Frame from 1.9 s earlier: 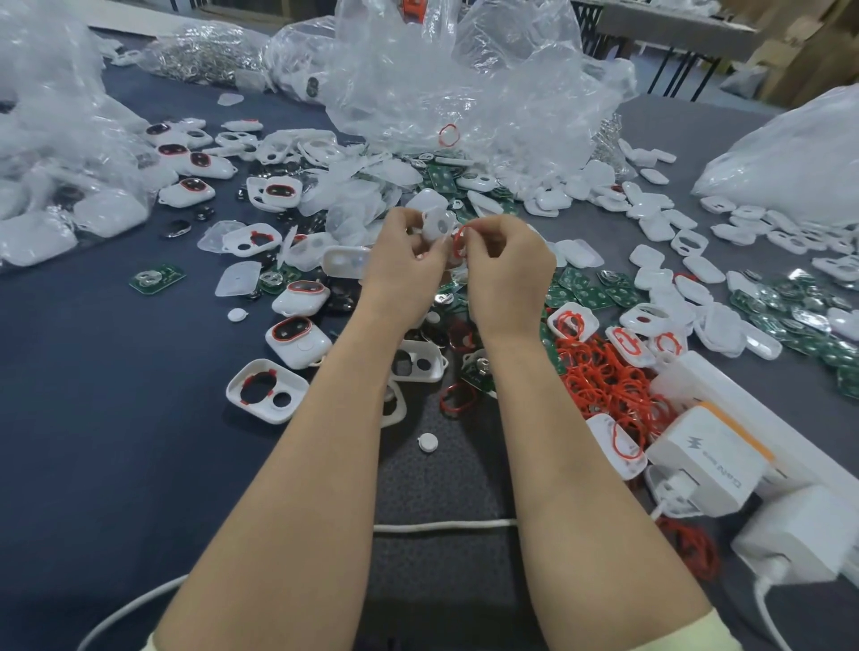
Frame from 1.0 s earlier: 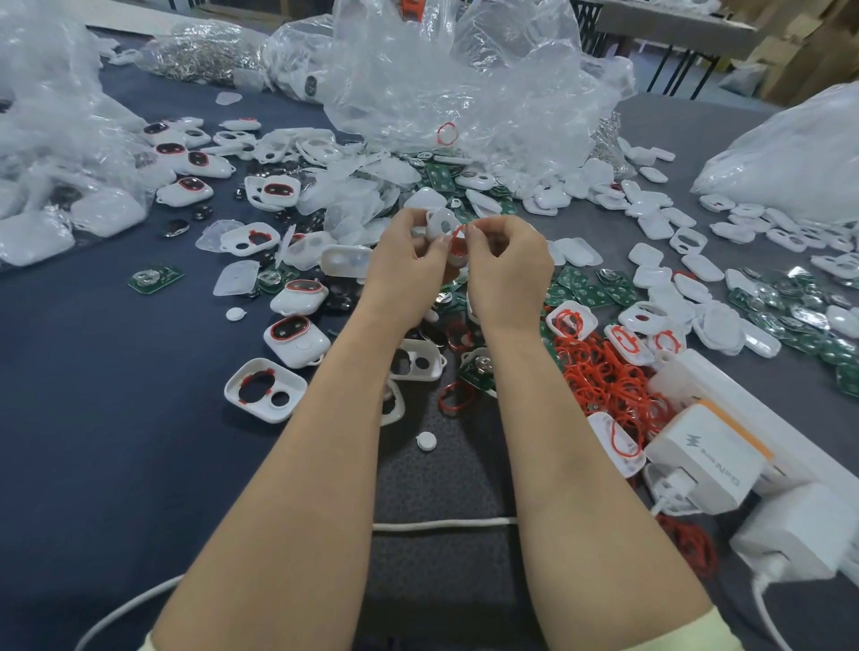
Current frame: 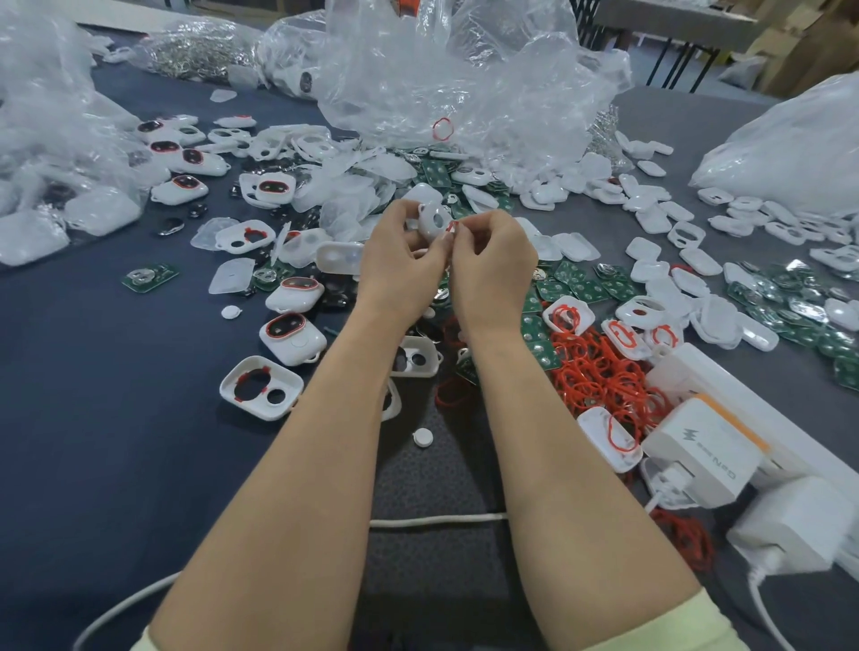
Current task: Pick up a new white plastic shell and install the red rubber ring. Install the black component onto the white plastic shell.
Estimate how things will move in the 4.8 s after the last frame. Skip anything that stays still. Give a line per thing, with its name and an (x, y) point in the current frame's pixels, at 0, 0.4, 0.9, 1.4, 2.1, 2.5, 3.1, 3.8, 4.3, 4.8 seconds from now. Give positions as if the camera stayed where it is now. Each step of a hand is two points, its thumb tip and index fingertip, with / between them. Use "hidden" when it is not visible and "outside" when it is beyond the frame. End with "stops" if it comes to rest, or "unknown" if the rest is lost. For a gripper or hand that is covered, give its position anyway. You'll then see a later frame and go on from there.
white plastic front shell: (435, 223) (434, 225) (436, 226) (434, 228) (434, 225) (446, 224) (438, 225) (426, 217) (374, 215) (418, 213)
red rubber ring: (451, 232) (451, 237) (450, 238) (452, 234) (452, 240) (461, 235) (446, 236) (429, 237) (377, 213) hidden
left hand: (449, 231)/(433, 212) (439, 233)/(434, 230) (444, 231)/(437, 231) (442, 237)/(428, 234) (446, 230)/(440, 222) (452, 232)/(449, 223) (448, 230)/(448, 221) (420, 198)/(426, 209) (353, 205)/(352, 207) (410, 225)/(396, 208)
right hand: (466, 225)/(461, 228) (471, 226)/(467, 231) (470, 227)/(466, 230) (465, 230)/(461, 232) (457, 220)/(460, 228) (462, 222)/(461, 233) (450, 219)/(449, 233) (437, 209)/(434, 217) (413, 287)/(428, 284) (465, 217)/(457, 198)

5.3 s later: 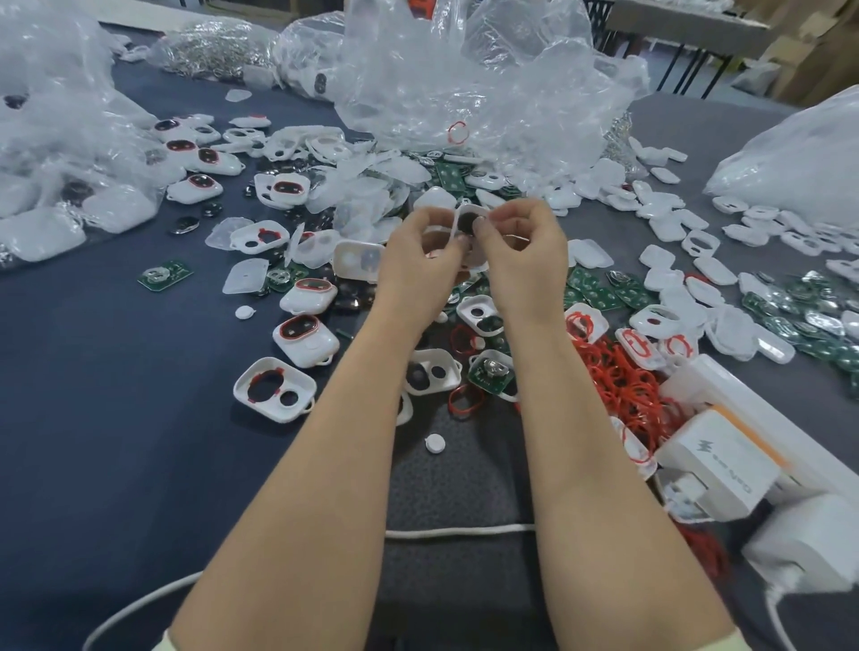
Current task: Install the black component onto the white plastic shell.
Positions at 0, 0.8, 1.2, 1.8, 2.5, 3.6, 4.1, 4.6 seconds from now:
white plastic front shell: (468, 234) (452, 259) (452, 257) (449, 243) (473, 229) (455, 241) (465, 252) (439, 249)
red rubber ring: hidden hidden hidden hidden (477, 217) (456, 230) hidden hidden
black oval component: (470, 223) (455, 247) (454, 248) (451, 245) (477, 217) (456, 230) (466, 239) (443, 250)
left hand: (461, 235)/(464, 226) (456, 232)/(447, 243) (453, 225)/(451, 245) (441, 233)/(442, 242) (418, 231)/(438, 203) (461, 260)/(456, 236) (454, 221)/(466, 236) (429, 220)/(450, 229)
right hand: (479, 216)/(492, 213) (458, 243)/(459, 237) (454, 240)/(461, 240) (456, 242)/(463, 237) (486, 233)/(491, 218) (495, 220)/(492, 213) (477, 223)/(465, 223) (451, 241)/(438, 227)

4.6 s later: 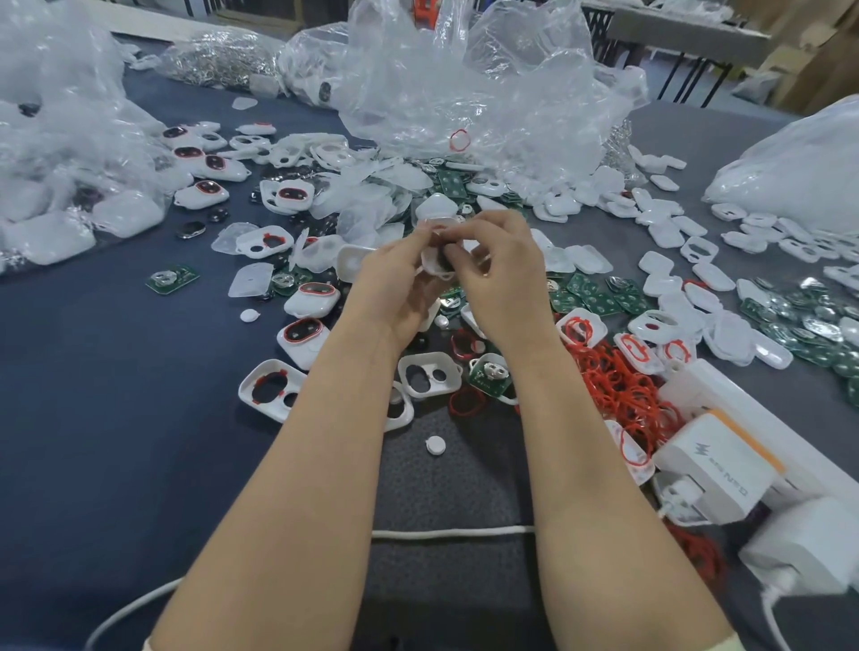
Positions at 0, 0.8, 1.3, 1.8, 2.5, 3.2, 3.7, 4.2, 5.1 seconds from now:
white plastic front shell: (440, 254) (460, 242) (457, 250) (407, 228) (404, 225) (394, 227) (392, 222) (381, 219) (439, 221)
black oval component: (444, 255) (458, 234) (456, 248) (404, 218) (400, 220) (387, 221) (387, 217) (375, 213) (435, 217)
small white round button: (442, 322) (442, 322) (442, 322) (442, 322) hidden hidden hidden hidden (449, 239)
left hand: (431, 226)/(451, 235) (451, 239)/(451, 232) (446, 240)/(450, 245) (408, 232)/(397, 215) (401, 225)/(397, 220) (392, 231)/(382, 218) (390, 223)/(382, 217) (379, 217)/(369, 216) (442, 239)/(436, 224)
right hand: (452, 247)/(439, 232) (463, 231)/(468, 226) (460, 240)/(468, 246) (451, 251)/(455, 249) (438, 317)/(437, 309) (458, 302)/(445, 294) (455, 300)/(442, 293) (399, 317)/(411, 304) (456, 240)/(449, 238)

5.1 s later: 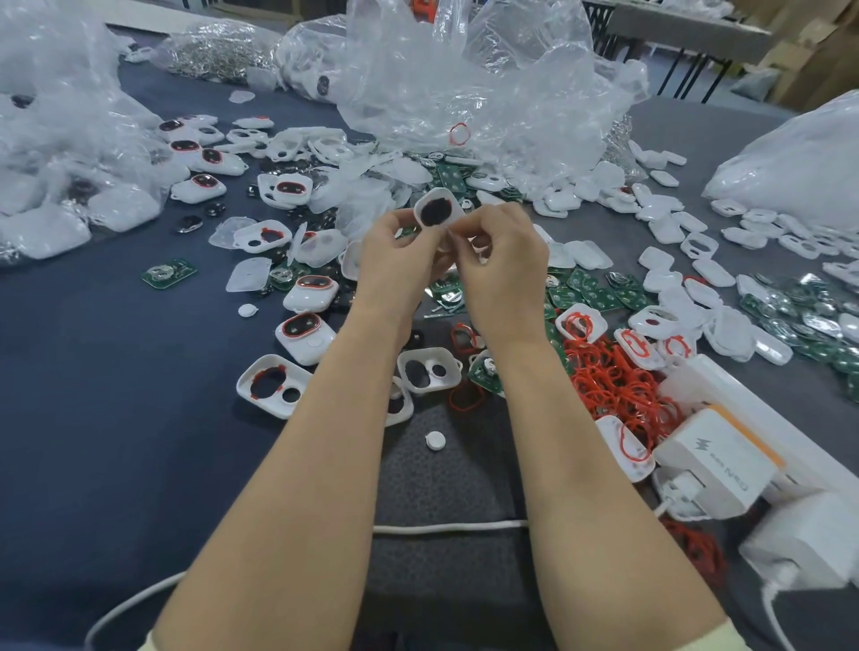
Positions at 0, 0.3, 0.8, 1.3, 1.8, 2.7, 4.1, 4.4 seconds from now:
white plastic front shell: (439, 215) (436, 214) (444, 219) (452, 221) (447, 225) (415, 227) (442, 236) (440, 234)
black oval component: (435, 211) (432, 213) (440, 216) (448, 217) (445, 221) (411, 220) (440, 229) (436, 227)
translucent plastic insert: hidden hidden hidden hidden hidden (470, 239) (495, 204) (487, 208)
left hand: (442, 233)/(435, 219) (442, 226)/(431, 215) (449, 237)/(445, 221) (453, 236)/(451, 222) (447, 233)/(448, 227) (412, 231)/(412, 220) (428, 229)/(435, 223) (428, 233)/(434, 221)
right hand: (455, 234)/(448, 232) (449, 233)/(445, 231) (454, 237)/(466, 223) (462, 233)/(467, 229) (455, 232)/(460, 234) (487, 243)/(474, 240) (505, 203)/(502, 204) (498, 218)/(495, 208)

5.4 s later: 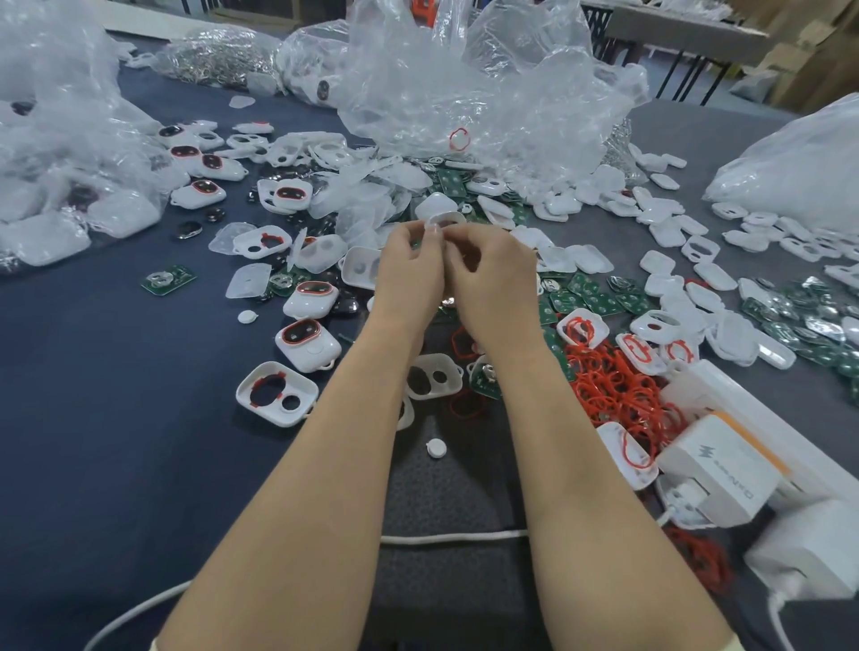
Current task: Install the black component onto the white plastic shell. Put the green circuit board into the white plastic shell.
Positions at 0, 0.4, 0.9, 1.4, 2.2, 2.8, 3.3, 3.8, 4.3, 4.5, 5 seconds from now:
white plastic front shell: (444, 231) (449, 247) (453, 253) (456, 249) (405, 227) (416, 233) (456, 248) (464, 258) (464, 260) (457, 246) (459, 252)
black oval component: (445, 238) (449, 241) (452, 246) (455, 242) (399, 221) (415, 225) (457, 239) hidden hidden hidden hidden
translucent plastic insert: (448, 224) (452, 247) (454, 253) (456, 249) (405, 227) (416, 233) (456, 248) hidden hidden hidden hidden
green circuit board: hidden hidden hidden hidden hidden (470, 269) (489, 238) (471, 256) (468, 259) (463, 243) (464, 249)
left hand: (430, 224)/(437, 225) (421, 226)/(437, 232) (437, 221)/(436, 235) (449, 258)/(444, 239) (401, 230)/(391, 219) (411, 232)/(403, 223) (429, 219)/(460, 240) (441, 218)/(474, 243) (446, 226)/(475, 247) (471, 251)/(473, 240) (471, 257)/(474, 240)
right hand: (447, 237)/(432, 232) (475, 234)/(472, 230) (471, 238)/(467, 236) (475, 237)/(478, 236) (425, 278)/(451, 263) (479, 271)/(475, 254) (503, 235)/(507, 224) (484, 236)/(479, 233) (478, 235)/(471, 233) (473, 232)/(476, 219) (472, 232)/(470, 250)

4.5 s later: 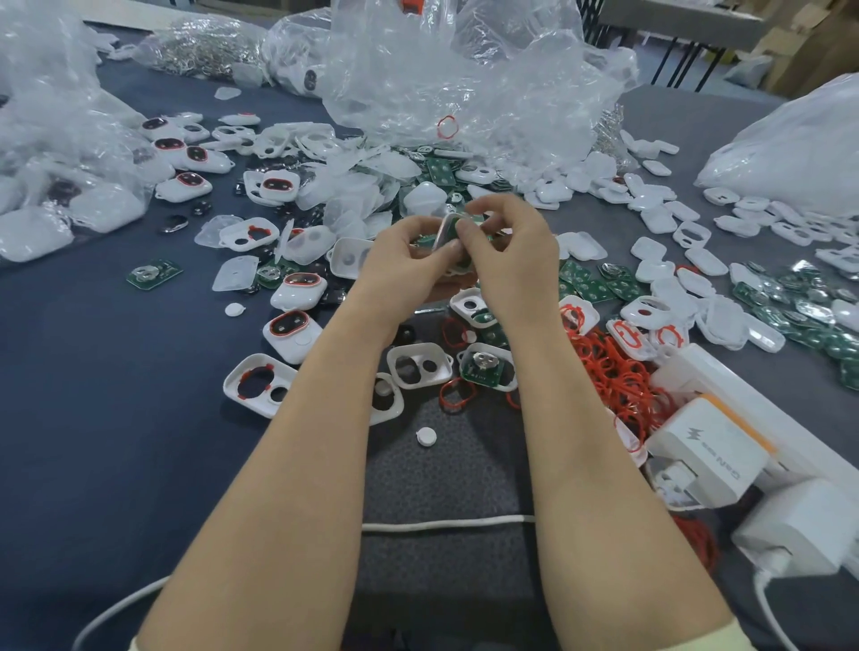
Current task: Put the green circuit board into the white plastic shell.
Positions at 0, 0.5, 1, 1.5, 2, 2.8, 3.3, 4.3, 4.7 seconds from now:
white plastic front shell: (446, 234) (449, 240) (453, 240) (401, 220) (380, 204) (414, 218) (417, 229) (408, 220) (410, 223)
green circuit board: (452, 231) (453, 237) (451, 237) (401, 218) (381, 203) (415, 217) stops
white plastic back cover: (424, 199) (424, 199) (424, 199) (424, 199) (439, 194) (464, 185) (425, 211) (426, 210) (421, 216)
left hand: (460, 239)/(462, 228) (460, 245)/(463, 227) (451, 249)/(457, 230) (402, 224)/(396, 211) (380, 212)/(373, 197) (392, 211)/(406, 211) (405, 225)/(417, 211) (402, 219)/(412, 200) (397, 218)/(407, 197)
right hand: (461, 219)/(465, 206) (461, 220)/(459, 238) (460, 232)/(458, 235) (482, 214)/(472, 203) (435, 198)/(436, 179) (476, 197)/(480, 189) (442, 215)/(441, 210) (418, 216)/(446, 199) (416, 222)/(431, 205)

